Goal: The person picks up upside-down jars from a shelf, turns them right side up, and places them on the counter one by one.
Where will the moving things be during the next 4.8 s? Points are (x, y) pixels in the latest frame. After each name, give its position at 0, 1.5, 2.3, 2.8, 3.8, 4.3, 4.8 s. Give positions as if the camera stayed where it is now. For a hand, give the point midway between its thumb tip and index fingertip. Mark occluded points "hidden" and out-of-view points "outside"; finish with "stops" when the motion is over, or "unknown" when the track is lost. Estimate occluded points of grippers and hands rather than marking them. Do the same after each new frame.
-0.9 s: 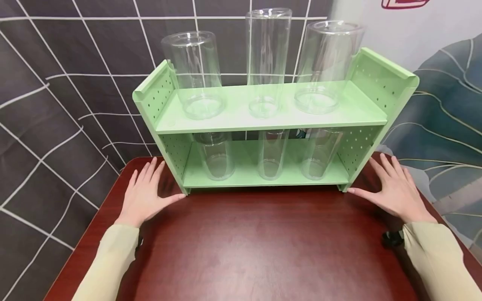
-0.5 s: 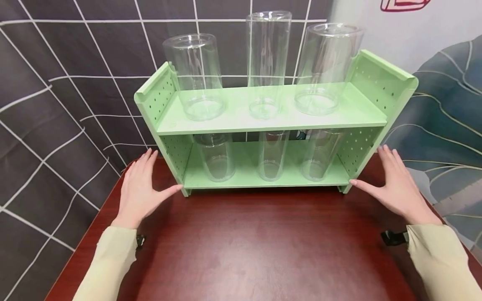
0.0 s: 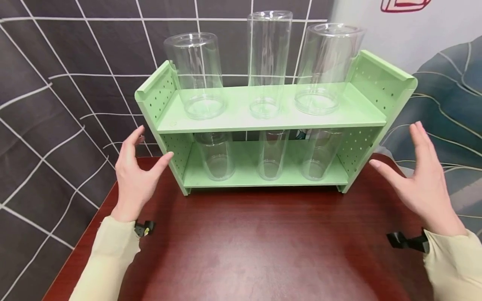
wide clear plastic jar: (326, 69) (326, 69) (326, 69) (337, 66) (368, 74) (373, 91) (365, 115)
left hand: (159, 140) (153, 110) stops
right hand: (400, 144) (347, 76) (335, 74) (343, 75) (368, 93) (372, 112) (365, 134)

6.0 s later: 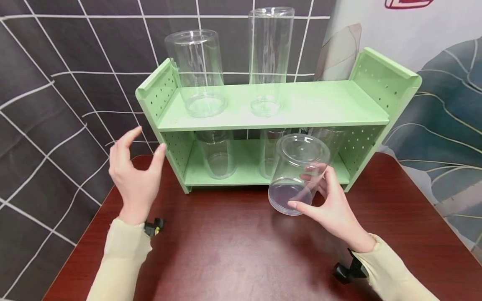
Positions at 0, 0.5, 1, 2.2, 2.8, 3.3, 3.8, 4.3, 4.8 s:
wide clear plastic jar: (298, 174) (283, 181) (268, 185) (237, 177) (209, 192) (163, 180) (131, 167) (138, 168) (148, 169)
left hand: (154, 135) (223, 187) (257, 211) (214, 191) (195, 189) (150, 180) (118, 167) (127, 159) (140, 156)
right hand: (304, 186) (290, 191) (275, 196) (361, 146) (400, 109) (395, 110) stops

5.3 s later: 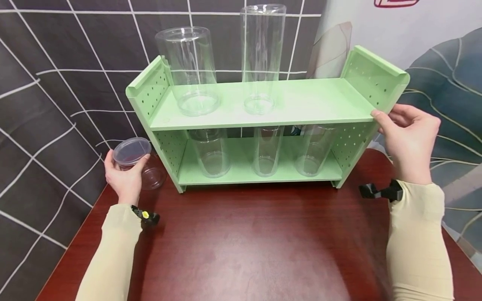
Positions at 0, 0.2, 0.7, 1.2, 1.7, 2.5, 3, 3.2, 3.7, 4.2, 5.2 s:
tall narrow clear plastic jar: (261, 59) (261, 59) (261, 59) (261, 59) (261, 59) (261, 59) (261, 59) (261, 59) (261, 59) (265, 57) (274, 61)
left hand: (131, 151) (129, 152) (113, 152) (97, 143) (124, 133) (208, 120) (241, 94) (249, 87) (262, 74) (263, 73) (273, 82)

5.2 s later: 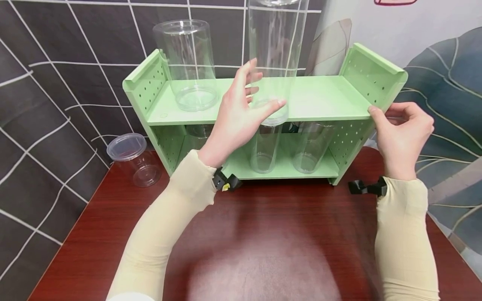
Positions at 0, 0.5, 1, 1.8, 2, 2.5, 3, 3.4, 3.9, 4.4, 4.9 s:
tall narrow clear plastic jar: (274, 57) (275, 77) (277, 105) (262, 155) (260, 163) (250, 181) (240, 178) (239, 176) (247, 175) (273, 188) (306, 187)
left hand: (273, 78) (275, 98) (274, 124) (263, 169) (262, 178) (254, 194) (250, 193) (251, 191) (254, 191) (212, 162) (151, 117)
right hand: (384, 104) (384, 104) (384, 105) (384, 104) (384, 104) (388, 106) (301, 172) (275, 198) (279, 194) (305, 178) (316, 174)

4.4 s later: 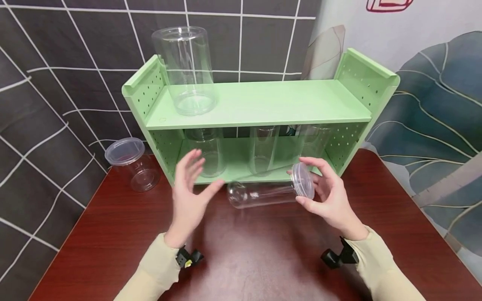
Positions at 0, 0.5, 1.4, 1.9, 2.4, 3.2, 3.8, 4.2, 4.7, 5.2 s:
tall narrow clear plastic jar: (271, 190) (303, 189) (367, 175) (387, 159) (372, 155) stops
left hand: (211, 165) (150, 121) (137, 92) (137, 93) stops
right hand: (302, 180) (313, 176) (382, 160) (404, 142) (388, 136) (388, 134) (425, 102) (375, 104) (276, 96) (217, 77)

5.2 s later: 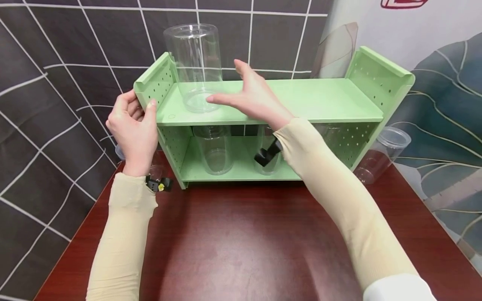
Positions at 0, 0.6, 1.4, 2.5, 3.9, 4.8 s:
wide clear plastic jar: (196, 68) (196, 68) (210, 62) (268, 116) (260, 201) (263, 198)
left hand: (149, 93) (150, 93) (149, 93) (150, 94) (139, 92) (263, 195)
right hand: (226, 74) (211, 78) (220, 77) (273, 140) (280, 197) (278, 190)

